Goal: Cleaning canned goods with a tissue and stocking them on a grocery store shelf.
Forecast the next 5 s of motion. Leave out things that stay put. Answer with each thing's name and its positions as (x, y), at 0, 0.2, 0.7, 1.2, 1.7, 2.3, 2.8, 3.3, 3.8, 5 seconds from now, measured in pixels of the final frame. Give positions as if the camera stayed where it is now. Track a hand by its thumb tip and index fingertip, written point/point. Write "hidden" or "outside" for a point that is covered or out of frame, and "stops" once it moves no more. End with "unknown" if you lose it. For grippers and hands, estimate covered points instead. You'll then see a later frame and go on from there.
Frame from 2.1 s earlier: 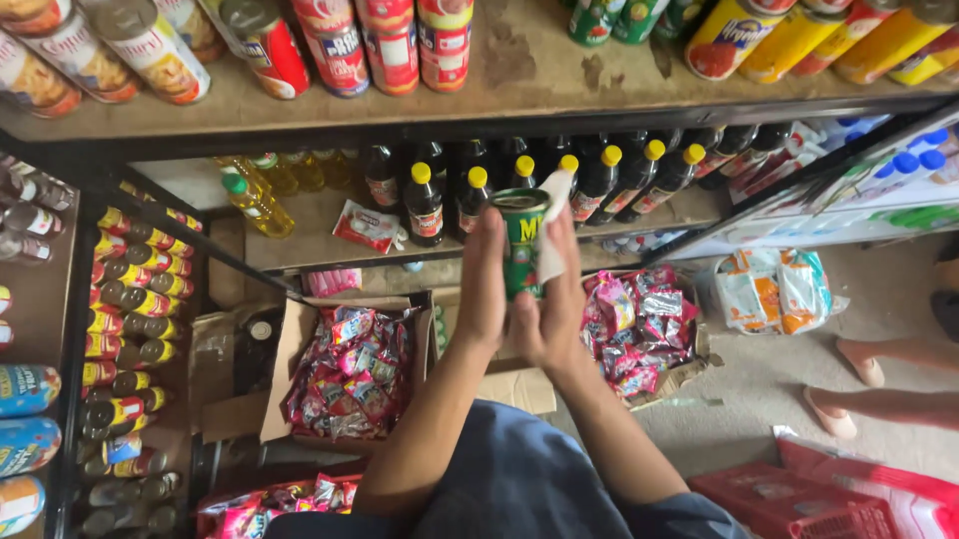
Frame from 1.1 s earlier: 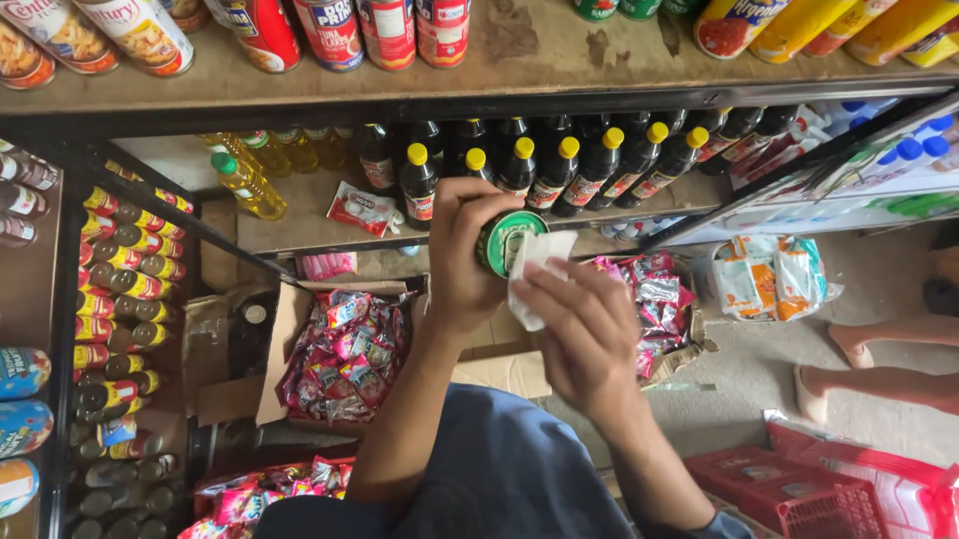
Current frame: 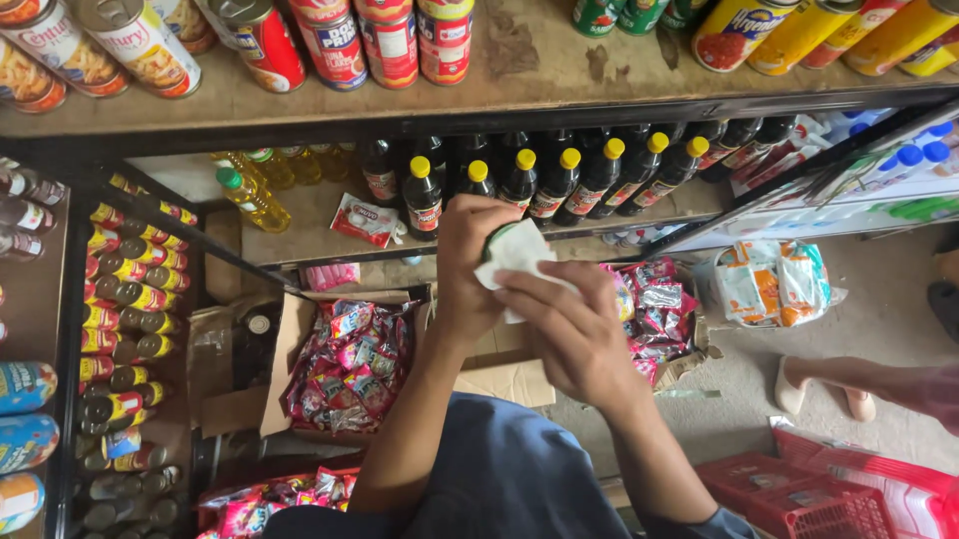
green Mega sardine can: (506, 247) (512, 252) (518, 261) (523, 252) (530, 254) (515, 247) (518, 247) (519, 253) (515, 255) (505, 252)
white tissue: (518, 260) (534, 249) (546, 245) (544, 238) (551, 229) (539, 248) (514, 263) (551, 237) (542, 234) (538, 257)
left hand: (536, 246)/(519, 218) (541, 248)/(528, 230) (556, 261)/(525, 223) (542, 260)/(524, 211) (557, 265)/(534, 215) (539, 249)/(518, 213) (530, 248)/(515, 220) (541, 246)/(523, 218) (537, 259)/(516, 221) (538, 245)/(508, 220)
right hand: (531, 311)/(495, 295) (551, 294)/(507, 275) (564, 293)/(529, 266) (565, 284)/(531, 256) (569, 277)/(540, 245) (545, 294)/(526, 259) (532, 311)/(498, 287) (560, 281)/(533, 252) (550, 295)/(517, 264) (548, 299)/(519, 268)

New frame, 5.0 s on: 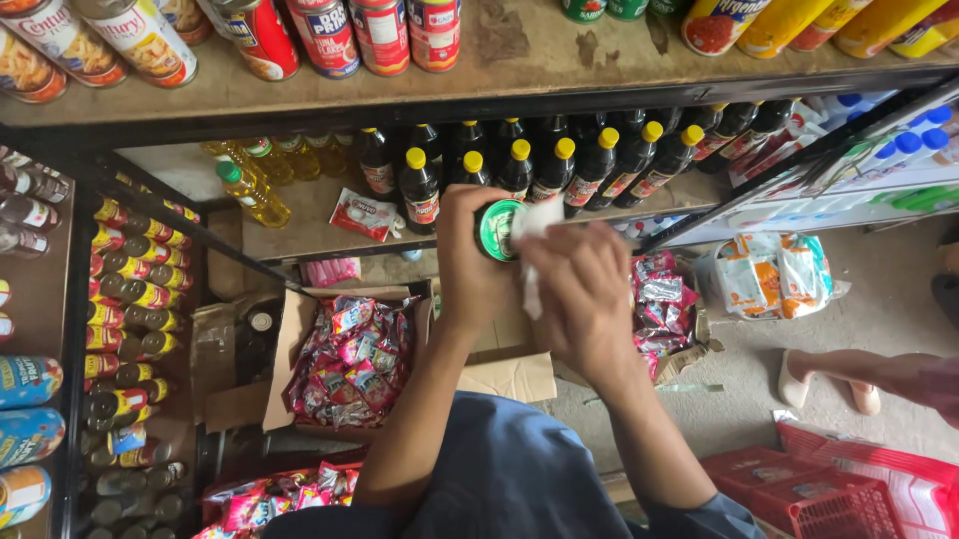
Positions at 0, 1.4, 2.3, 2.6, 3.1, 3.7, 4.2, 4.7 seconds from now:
green Mega sardine can: (503, 231) (518, 235) (515, 239) (514, 238) (515, 240) (496, 219) (488, 220) (480, 206)
white tissue: (536, 234) (533, 243) (534, 236) (535, 250) (532, 195) (504, 241) (508, 254) (538, 243)
left hand: (537, 223)/(506, 198) (547, 234)/(529, 208) (534, 234)/(526, 203) (546, 240)/(521, 201) (517, 222)/(520, 195) (458, 202)/(470, 185) (443, 203)/(467, 191) (447, 184)/(462, 161)
right hand: (547, 276)/(518, 246) (535, 290)/(510, 263) (546, 275)/(517, 253) (561, 268)/(531, 255) (550, 231)/(536, 232) (490, 335)/(479, 283) (503, 336)/(485, 292) (544, 290)/(535, 279)

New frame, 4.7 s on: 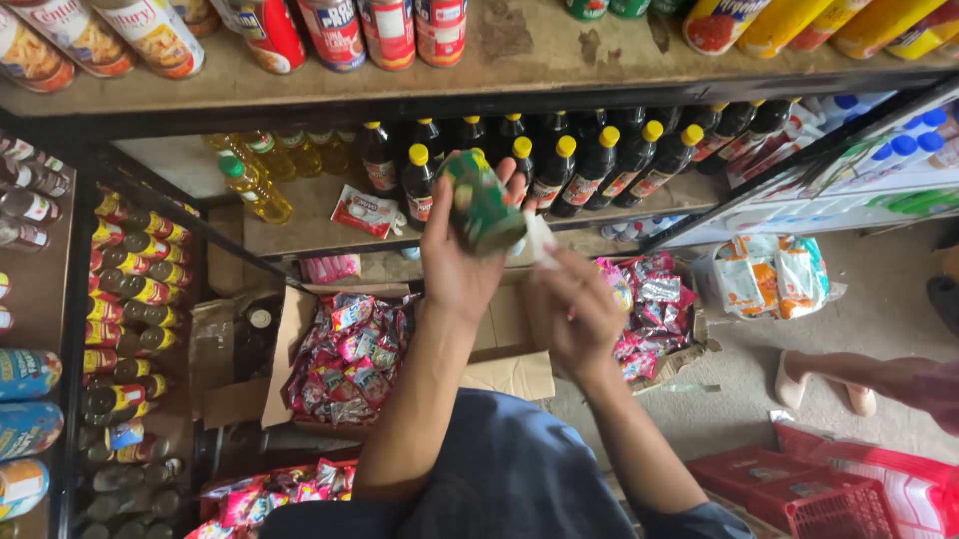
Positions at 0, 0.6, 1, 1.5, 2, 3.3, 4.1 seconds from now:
green Mega sardine can: (482, 204) (520, 213) (520, 211) (524, 215) (521, 206) (578, 214) (687, 33)
white tissue: (539, 240) (523, 230) (544, 226) (538, 206) (546, 220) (610, 237) (686, 81)
left hand: (450, 181)/(464, 159) (482, 185)/(500, 187) (482, 194)/(504, 198) (499, 192)/(539, 198) (481, 180)/(494, 193) (550, 195)/(592, 205) (736, 57)/outside
right hand: (546, 286)/(536, 275) (520, 295)/(513, 243) (536, 284)/(530, 229) (526, 273)/(521, 209) (535, 277)/(527, 222) (600, 279)/(592, 237) (680, 83)/(681, 71)

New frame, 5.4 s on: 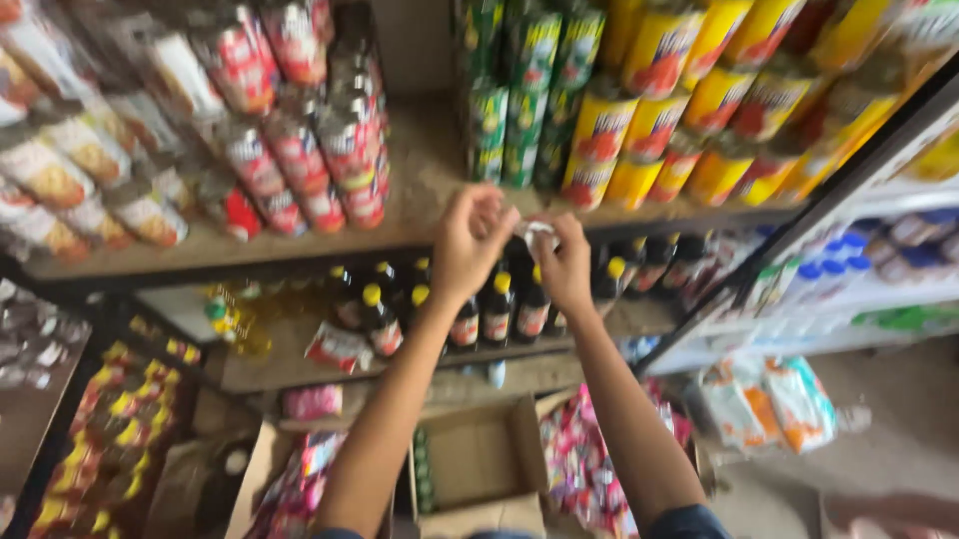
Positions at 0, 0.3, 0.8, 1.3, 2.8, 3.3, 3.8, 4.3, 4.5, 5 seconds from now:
white tissue: (536, 232) (504, 335) (473, 472) (479, 505) (482, 475) (443, 483) (500, 416) (496, 385) (495, 417) (512, 423)
green Mega sardine can: (426, 503) (426, 503) (426, 503) (426, 503) (456, 489) (464, 461) (504, 413) (501, 389) (492, 373) (514, 374)
left hand: (516, 214)/(498, 196) (500, 348)/(490, 329) (462, 466)/(460, 450) (463, 504)/(457, 498) (448, 470)/(442, 448) (433, 438)/(471, 434) (483, 388)/(501, 386) (483, 371)/(494, 360) (476, 364)/(485, 350) (511, 394)/(489, 362)
right hand: (540, 235)/(531, 223) (505, 335)/(501, 320) (469, 474)/(481, 453) (475, 507)/(483, 494) (478, 477)/(476, 466) outside/(445, 471) (487, 475)/(500, 405) (488, 438)/(492, 371) (483, 475)/(486, 410) (504, 464)/(505, 406)

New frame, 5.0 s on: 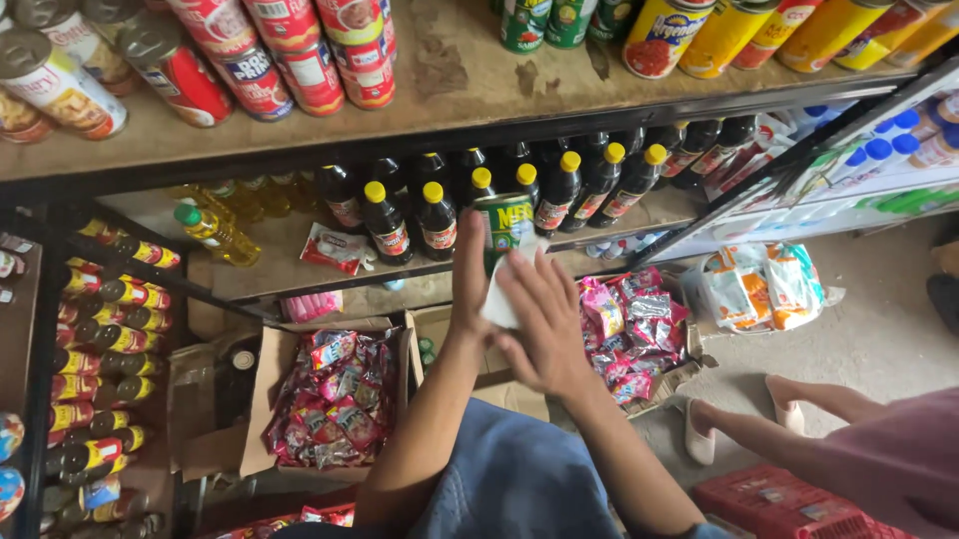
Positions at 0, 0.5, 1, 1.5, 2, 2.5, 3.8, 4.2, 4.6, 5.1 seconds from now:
white tissue: (506, 295) (530, 282) (541, 259) (552, 253) (558, 257) (543, 282) (534, 270) (572, 216) (575, 242) (542, 276)
green Mega sardine can: (506, 237) (534, 241) (537, 246) (551, 269) (558, 263) (543, 242) (545, 217) (582, 183) (564, 236) (544, 244)
left hand: (503, 260)/(475, 220) (511, 233)/(525, 214) (523, 238)/(540, 229) (539, 240)/(562, 225) (540, 233)/(563, 221) (514, 240)/(543, 220) (516, 209)/(558, 211) (566, 173)/(573, 161) (552, 208)/(566, 203) (524, 224)/(553, 230)
right hand: (496, 345)/(497, 274) (520, 332)/(523, 266) (537, 311)/(534, 244) (550, 310)/(549, 237) (548, 315)/(554, 241) (535, 333)/(533, 266) (526, 323)/(525, 250) (559, 277)/(565, 200) (561, 299)/(574, 214) (529, 333)/(540, 255)

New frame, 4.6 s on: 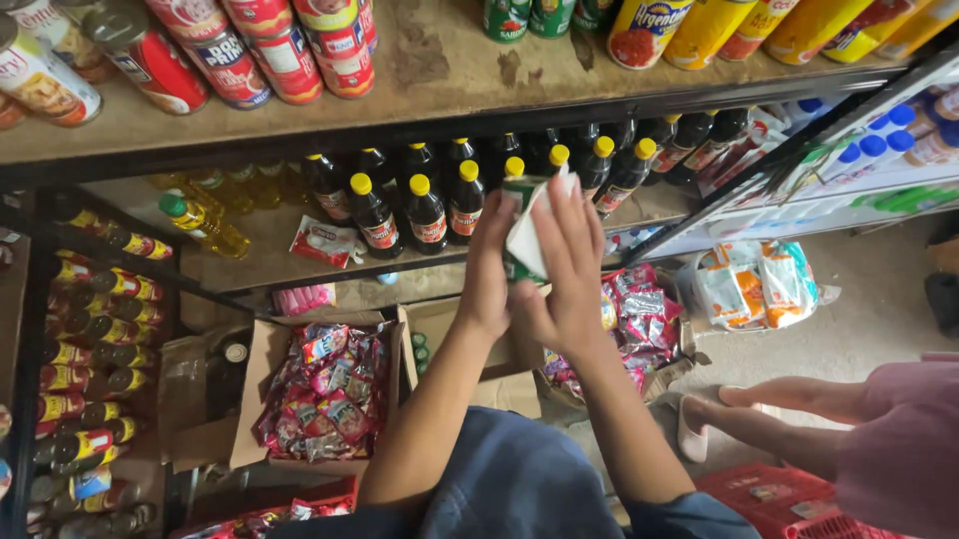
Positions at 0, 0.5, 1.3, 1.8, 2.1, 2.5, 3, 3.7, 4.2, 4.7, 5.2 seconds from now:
white tissue: (533, 234) (502, 268) (499, 259) (544, 233) (534, 252) (533, 255) (537, 235) (511, 245) (521, 243) (518, 235) (502, 245)
green Mega sardine can: (524, 228) (505, 235) (503, 256) (506, 259) (515, 255) (512, 261) (512, 265) (496, 258) stops
left hand: (514, 198)/(531, 194) (486, 215)/(518, 221) (492, 223)/(526, 222) (534, 272)/(517, 222) (547, 272)/(524, 219) (543, 265)/(532, 224) (545, 259)/(525, 230) (543, 271)/(505, 233) (538, 263)/(507, 224) (530, 256)/(498, 228) (526, 257)/(508, 222)
right hand: (518, 293)/(534, 204) (488, 328)/(501, 247) (494, 312)/(502, 232) (550, 248)/(540, 218) (554, 261)/(537, 247) (543, 276)/(516, 270) (552, 265)/(528, 256) (526, 282)/(501, 258) (535, 276)/(514, 254) (530, 268)/(506, 251) (519, 280)/(487, 269)

